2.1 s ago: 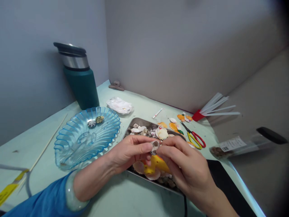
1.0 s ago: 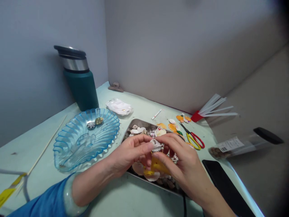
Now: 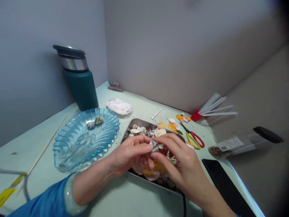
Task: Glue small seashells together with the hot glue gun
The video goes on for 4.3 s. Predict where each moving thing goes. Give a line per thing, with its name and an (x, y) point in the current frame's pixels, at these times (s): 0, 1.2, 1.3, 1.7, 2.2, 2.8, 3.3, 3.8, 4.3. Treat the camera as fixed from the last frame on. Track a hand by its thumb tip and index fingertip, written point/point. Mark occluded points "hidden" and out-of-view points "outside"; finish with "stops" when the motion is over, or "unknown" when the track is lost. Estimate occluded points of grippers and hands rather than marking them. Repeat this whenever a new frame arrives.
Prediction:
left hand: (154, 146)/(158, 147) (154, 144)/(152, 147) (154, 144)/(152, 147) (153, 145)/(152, 148) (153, 145)/(151, 148) (153, 145)/(152, 148) (156, 145)/(155, 139) (155, 148)/(160, 139) (155, 149)/(160, 140)
right hand: (157, 152)/(152, 142) (159, 151)/(153, 140) (159, 151)/(153, 140) (158, 151)/(152, 141) (159, 150)/(153, 139) (159, 150)/(154, 139) (158, 147)/(153, 137) (159, 149)/(150, 135) (159, 149)/(150, 138)

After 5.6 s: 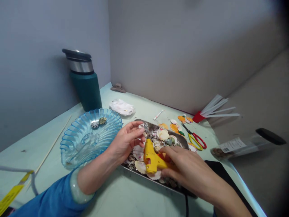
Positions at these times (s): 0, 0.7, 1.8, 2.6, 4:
small white and speckled seashell cluster: (143, 127) (144, 126) (152, 133) stops
yellow hot glue gun: (154, 160) (185, 139) (186, 151) (185, 149) (185, 153)
left hand: (146, 129)/(143, 124) (146, 131)/(145, 121) (154, 138)/(150, 130) (154, 138)/(153, 131) (152, 136)/(153, 130)
right hand: (164, 169)/(161, 155) (188, 149)/(176, 150) (176, 156)/(171, 156) (177, 155)/(176, 164) (174, 159)/(171, 159)

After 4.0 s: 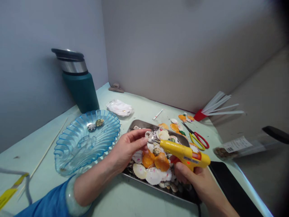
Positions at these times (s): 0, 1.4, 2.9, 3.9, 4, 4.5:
right hand: (174, 163)/(171, 161) (176, 158)/(172, 159) (174, 164)/(171, 155) (174, 162)/(170, 153) (174, 162)/(170, 153) (175, 163)/(172, 155)

